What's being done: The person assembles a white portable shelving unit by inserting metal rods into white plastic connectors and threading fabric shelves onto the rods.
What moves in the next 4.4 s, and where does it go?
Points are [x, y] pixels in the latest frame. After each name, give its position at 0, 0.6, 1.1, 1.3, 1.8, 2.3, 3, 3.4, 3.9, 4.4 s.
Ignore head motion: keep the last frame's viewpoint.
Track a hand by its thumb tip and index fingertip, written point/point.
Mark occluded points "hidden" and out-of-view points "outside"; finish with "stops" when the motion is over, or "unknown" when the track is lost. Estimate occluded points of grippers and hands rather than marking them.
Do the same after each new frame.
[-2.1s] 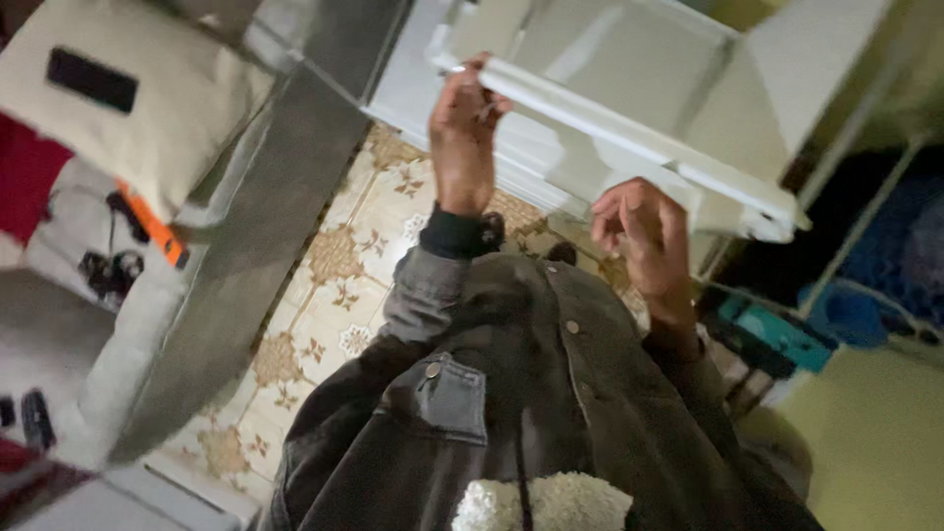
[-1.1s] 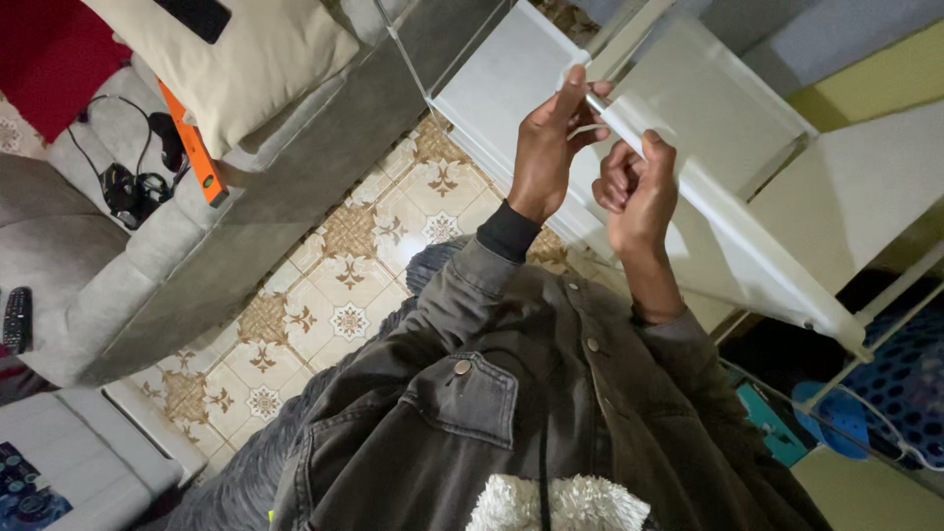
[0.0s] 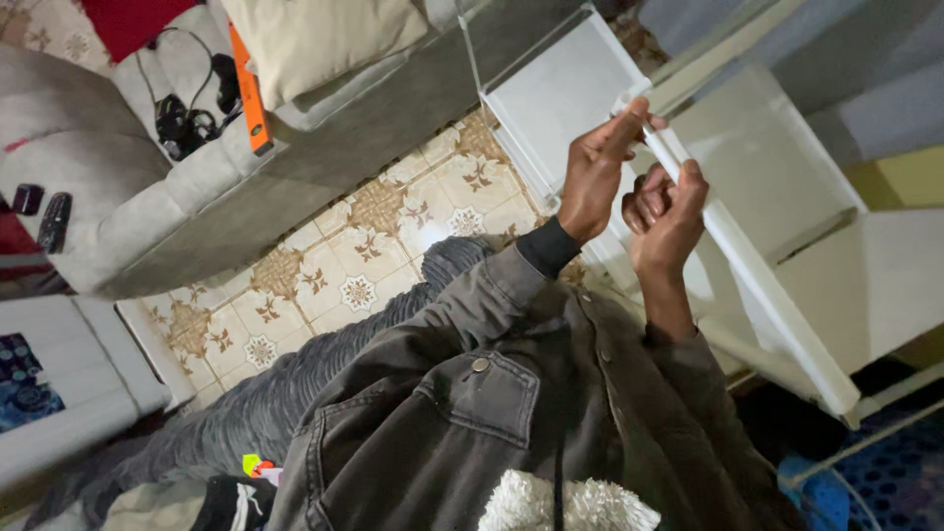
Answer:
white fabric shelf on a rod: [730, 263] [737, 264] [749, 268] [743, 258] [748, 252] [781, 302] [774, 342] [769, 338] [761, 342] [763, 344]
left hand: [636, 116]/[660, 122] [636, 120]/[666, 129] [689, 168]/[673, 179] [717, 206]/[706, 215] [792, 307]/[775, 316] [877, 412]/[852, 403] [888, 460]/[875, 434] [882, 447]/[869, 433] [876, 444]/[870, 433] [878, 438]/[867, 431]
right hand: [698, 167]/[658, 196] [705, 165]/[660, 193] [758, 230]/[702, 237] [772, 246]/[715, 260] [764, 346]/[742, 348] [931, 506]/[917, 493] [917, 481]/[907, 448] [923, 481]/[900, 443] [913, 474]/[903, 448] [904, 458]/[902, 445]

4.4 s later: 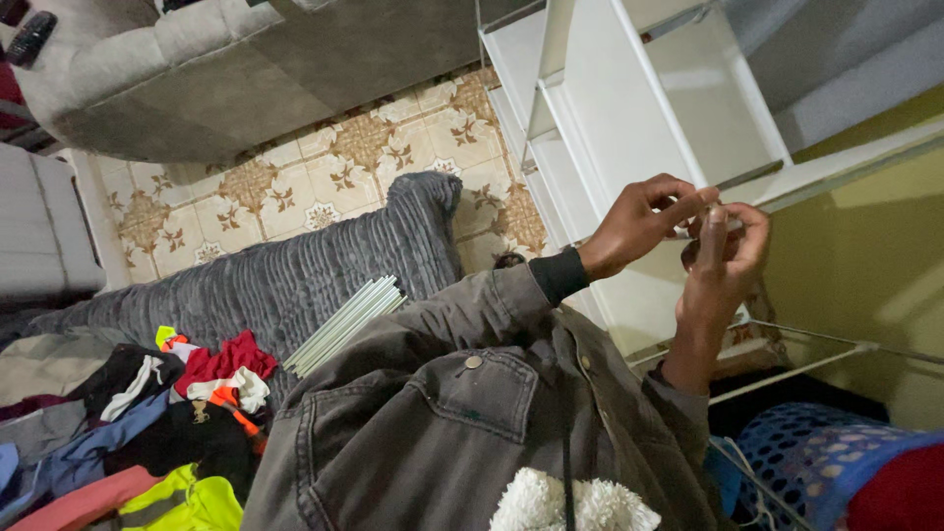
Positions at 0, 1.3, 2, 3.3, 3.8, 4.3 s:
white fabric shelf on a rod: [622, 111] [631, 105] [637, 112] [624, 98] [616, 92] [625, 59]
left hand: [702, 199]/[702, 215] [705, 193]/[710, 210] [708, 196]/[712, 213] [700, 198]/[691, 215] [674, 198]/[664, 208] [630, 91]/[636, 106]
right hand: [718, 213]/[723, 212] [743, 221]/[737, 213] [743, 218]/[738, 213] [723, 223]/[746, 199] [755, 222]/[753, 219] [774, 204]/[763, 208]

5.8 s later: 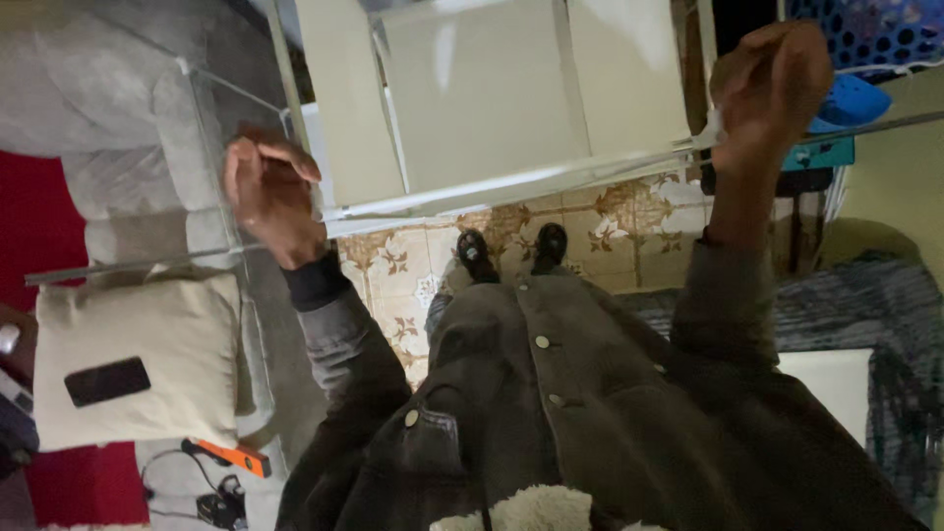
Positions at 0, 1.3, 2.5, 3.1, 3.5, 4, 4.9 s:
left hand: [238, 143]/[278, 155] [267, 149]/[303, 163] [616, 285]/[623, 277] [771, 282]/[773, 275] outside outside [850, 465]/[819, 464]
right hand: [798, 54]/[754, 55] [637, 120]/[638, 84] [670, 248]/[655, 250] [783, 249]/[761, 246] outside outside/[941, 484] [748, 415]/[734, 404]

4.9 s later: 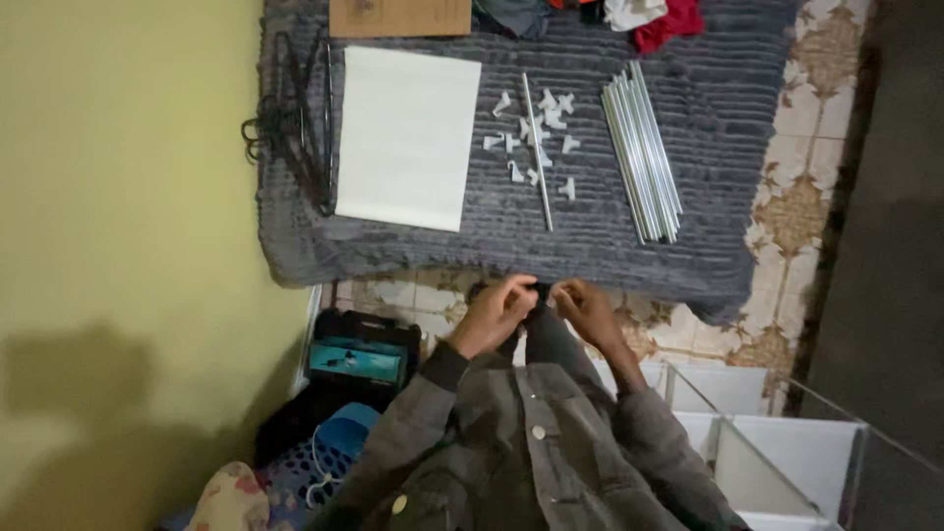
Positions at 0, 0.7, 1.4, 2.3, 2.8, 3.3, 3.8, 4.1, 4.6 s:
silver metal rod: [537, 150] [539, 138] [556, 135] [493, 386] [470, 460] [446, 409] outside outside outside
left hand: [529, 303]/[537, 279] [562, 240]/[562, 225] [568, 230]/[566, 219] [497, 396]/[511, 384] [445, 487]/[452, 472] [412, 441]/[436, 432] [382, 523]/[397, 526] outside outside
right hand: [558, 290]/[558, 289] [548, 214]/[557, 212] [566, 198]/[569, 204] [520, 391]/[532, 388] outside/[485, 520] [420, 477]/[429, 464] outside outside outside

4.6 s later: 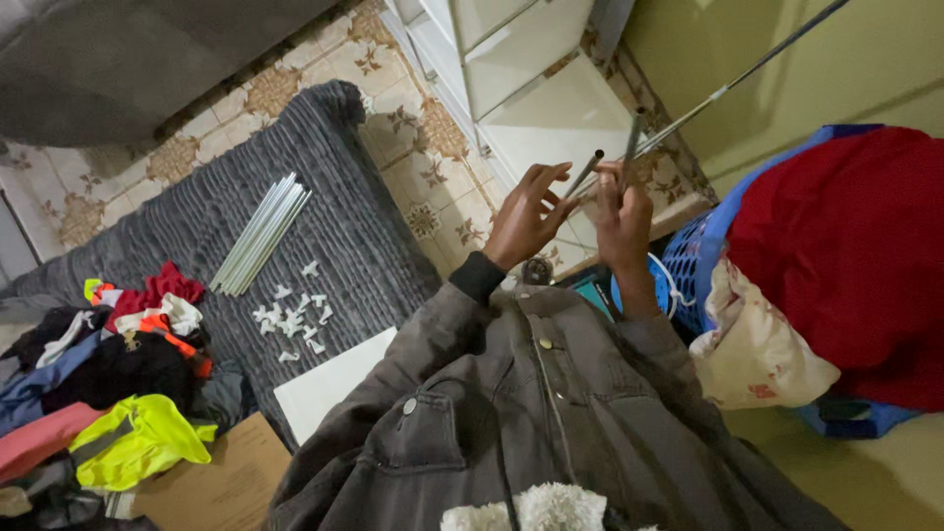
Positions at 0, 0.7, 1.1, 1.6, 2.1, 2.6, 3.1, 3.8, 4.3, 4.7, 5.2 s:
silver metal rod: [624, 177] [533, 179] [442, 196] [488, 179] [569, 165] [566, 113] [622, 33] outside outside outside outside
left hand: [573, 203]/[568, 163] [511, 180]/[513, 161] [403, 201]/[397, 192] [402, 175]/[362, 153] [515, 150]/[515, 128] [508, 107]/[512, 88] [487, 13]/outside outside outside outside outside
right hand: [602, 167]/[596, 164] [501, 172]/[507, 158] [410, 200]/[405, 188] [451, 172]/[452, 170] [568, 148]/[554, 158] [531, 90]/[525, 102] [601, 8]/[570, 47] outside outside outside outside

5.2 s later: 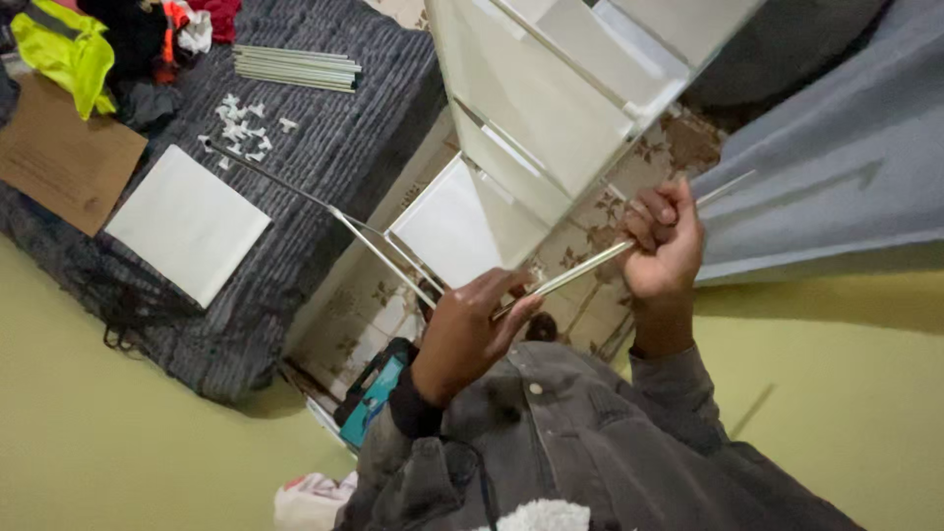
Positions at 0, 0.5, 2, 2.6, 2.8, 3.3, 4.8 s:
silver metal rod: [627, 243] [708, 234] outside outside outside outside outside
left hand: [538, 303]/[530, 284] [617, 302]/[615, 279] outside outside outside outside outside/[632, 5]
right hand: [689, 186]/[678, 206] [745, 169]/[740, 185] outside outside outside outside outside

